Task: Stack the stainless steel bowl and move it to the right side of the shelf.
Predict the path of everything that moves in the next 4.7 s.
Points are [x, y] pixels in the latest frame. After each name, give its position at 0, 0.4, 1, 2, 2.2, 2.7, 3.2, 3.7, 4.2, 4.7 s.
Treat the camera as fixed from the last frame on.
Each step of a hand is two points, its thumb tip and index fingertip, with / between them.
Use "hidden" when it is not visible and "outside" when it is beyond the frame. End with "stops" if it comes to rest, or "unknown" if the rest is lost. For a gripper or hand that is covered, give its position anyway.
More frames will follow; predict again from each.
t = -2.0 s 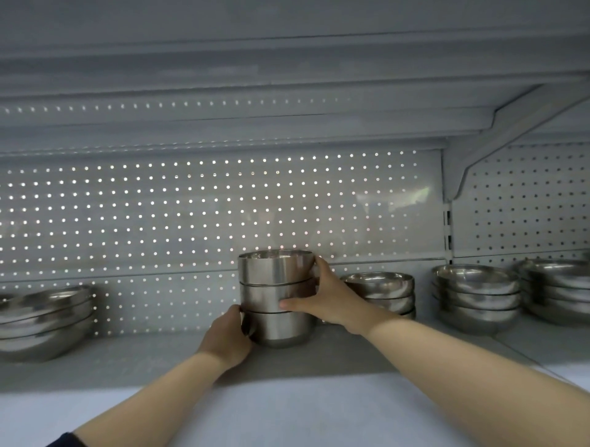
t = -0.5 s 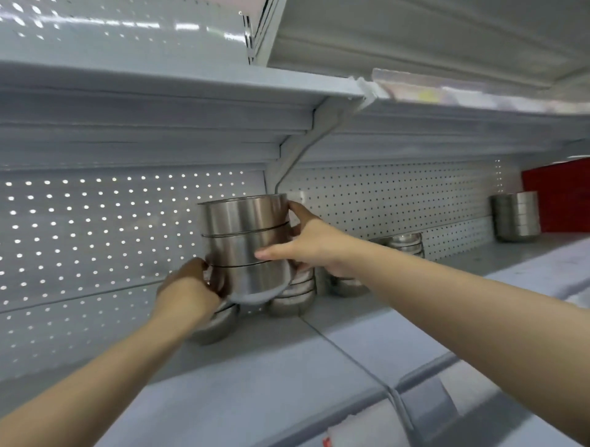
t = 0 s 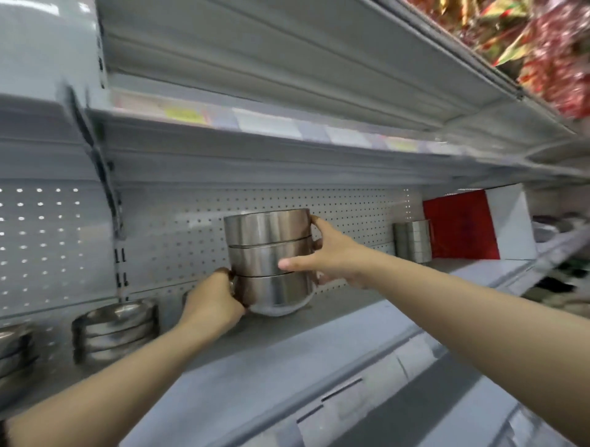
stack of three deep steel bowls: [270, 261] [379, 255] [387, 243] [387, 255] [394, 253] [400, 250] stops
left hand: [248, 296]/[239, 285] [357, 274]/[350, 264] [373, 261]/[366, 251] [376, 272]/[366, 265] [374, 276]/[370, 268] [307, 305]/[303, 300] unknown
right hand: [279, 262]/[297, 218] [390, 256]/[396, 237] [398, 242]/[397, 224] [397, 255]/[392, 237] [397, 254]/[393, 237] [356, 253]/[350, 243] outside unknown

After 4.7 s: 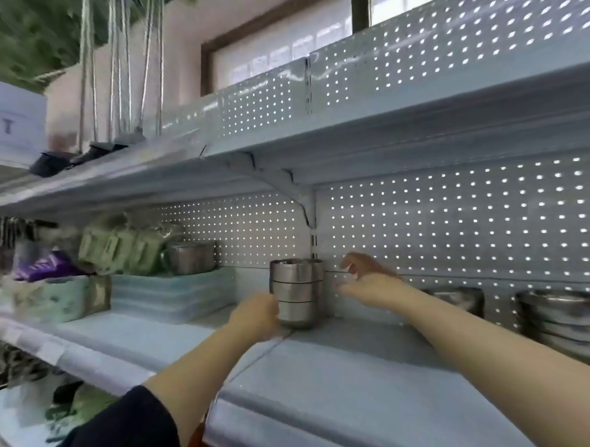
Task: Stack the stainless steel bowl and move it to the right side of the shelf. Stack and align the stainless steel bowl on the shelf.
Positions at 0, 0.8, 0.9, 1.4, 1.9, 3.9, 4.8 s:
stack of three deep steel bowls: [296, 292] [295, 293] [295, 293] [302, 273] [437, 273] hidden hidden
left hand: [270, 324]/[275, 314] [280, 313]/[273, 312] [277, 314]/[270, 310] [292, 305]/[283, 292] [422, 330]/[410, 303] unknown
right hand: [333, 286]/[340, 268] [290, 298]/[317, 255] [289, 298]/[322, 255] [296, 281]/[329, 232] [436, 280]/[499, 201] unknown

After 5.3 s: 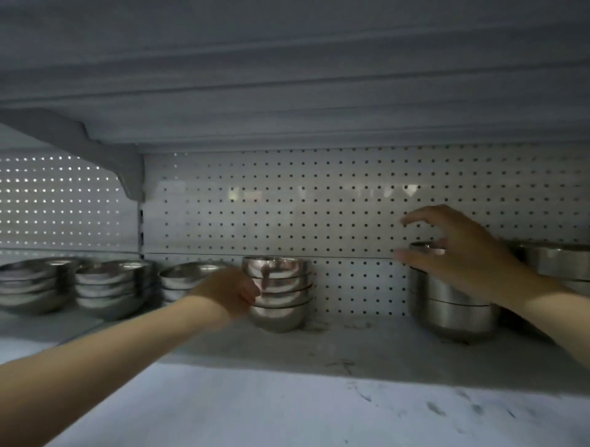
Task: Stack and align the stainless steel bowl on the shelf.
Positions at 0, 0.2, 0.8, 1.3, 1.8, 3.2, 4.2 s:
stack of four shallow steel bowls: [277, 293] [277, 293] [278, 293] [279, 292] [285, 290] [356, 288] [356, 291]
left hand: [254, 293]/[260, 290] [249, 296]/[254, 288] [257, 307]/[265, 310] [256, 312]/[264, 315] [260, 313]/[257, 319] [322, 313]/[326, 300] [300, 314]/[309, 314]
right hand: [390, 251]/[394, 219] [284, 258]/[279, 237] [272, 263]/[259, 258] [271, 269]/[262, 266] [286, 295]/[302, 246] [361, 312]/[368, 272] [354, 302]/[369, 267]

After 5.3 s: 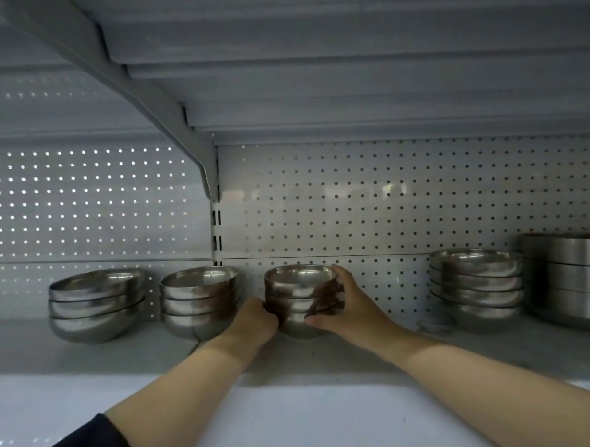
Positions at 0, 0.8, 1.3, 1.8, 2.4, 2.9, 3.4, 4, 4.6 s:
stack of three shallow steel bowls: [301, 300] [383, 289] [381, 296] stops
left hand: [266, 323]/[272, 319] [344, 312]/[353, 310] [342, 329]/[355, 313] [314, 291]/[317, 273] [171, 294]/[178, 293] [167, 316]/[182, 311] [168, 316]/[188, 312] [171, 316]/[193, 311] [173, 317]/[190, 317]
right hand: [303, 320]/[318, 274] [390, 301]/[397, 280] [390, 309]/[394, 281] [377, 277]/[407, 228] [197, 264]/[215, 231] [177, 306]/[209, 268] [181, 299]/[210, 270] [178, 303]/[225, 260] [181, 309]/[245, 256]

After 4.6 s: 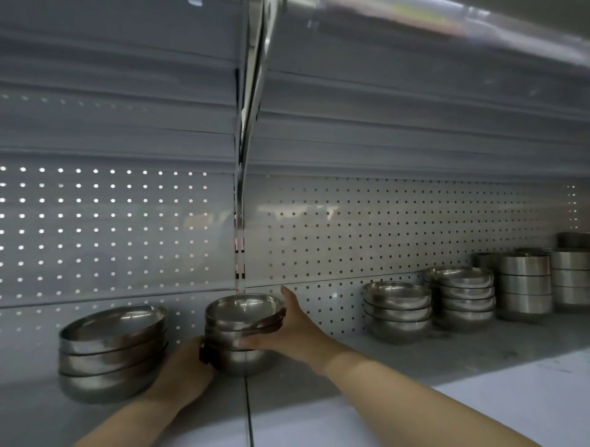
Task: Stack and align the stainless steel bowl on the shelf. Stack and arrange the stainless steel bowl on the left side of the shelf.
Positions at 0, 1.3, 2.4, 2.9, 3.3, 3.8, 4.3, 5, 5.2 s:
stack of three shallow steel bowls: [243, 333] [324, 321] [321, 321] [314, 324] stops
stack of three shallow steel bowls: [112, 353] [112, 353] [112, 353] [112, 353] [120, 351] [116, 350] [178, 314] [225, 335] [226, 334]
left hand: [206, 356]/[224, 353] [296, 338]/[290, 334] [284, 345]/[279, 337] [39, 302]/[58, 272] [55, 380]/[88, 371] [65, 387]/[78, 392] [141, 343]/[137, 350] [184, 364]/[197, 365] [197, 365]/[205, 360]
right hand: [240, 343]/[279, 283] [330, 333]/[340, 284] [319, 326]/[340, 279] [213, 281]/[243, 242] [87, 342]/[143, 301] [101, 384]/[144, 318] [170, 343]/[208, 279] [229, 364]/[248, 313] [230, 364]/[249, 313]

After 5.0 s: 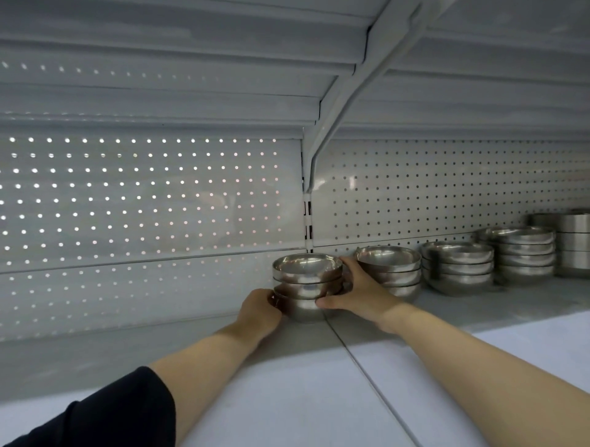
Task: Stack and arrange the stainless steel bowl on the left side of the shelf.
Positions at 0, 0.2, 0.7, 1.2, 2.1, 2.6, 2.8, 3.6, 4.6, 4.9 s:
stack of three shallow steel bowls: outside outside outside outside outside outside outside [79, 282] [221, 297] [223, 296]
left hand: [271, 310]/[282, 312] [282, 311]/[287, 308] [207, 286]/[208, 263] outside outside outside outside [19, 313]/[30, 314] [180, 319]/[196, 320] [181, 321]/[199, 303]
right hand: [318, 308]/[325, 267] [318, 308]/[326, 267] [289, 259]/[315, 210] outside outside outside outside [33, 305]/[78, 259] [205, 295]/[236, 265] [206, 295]/[239, 264]

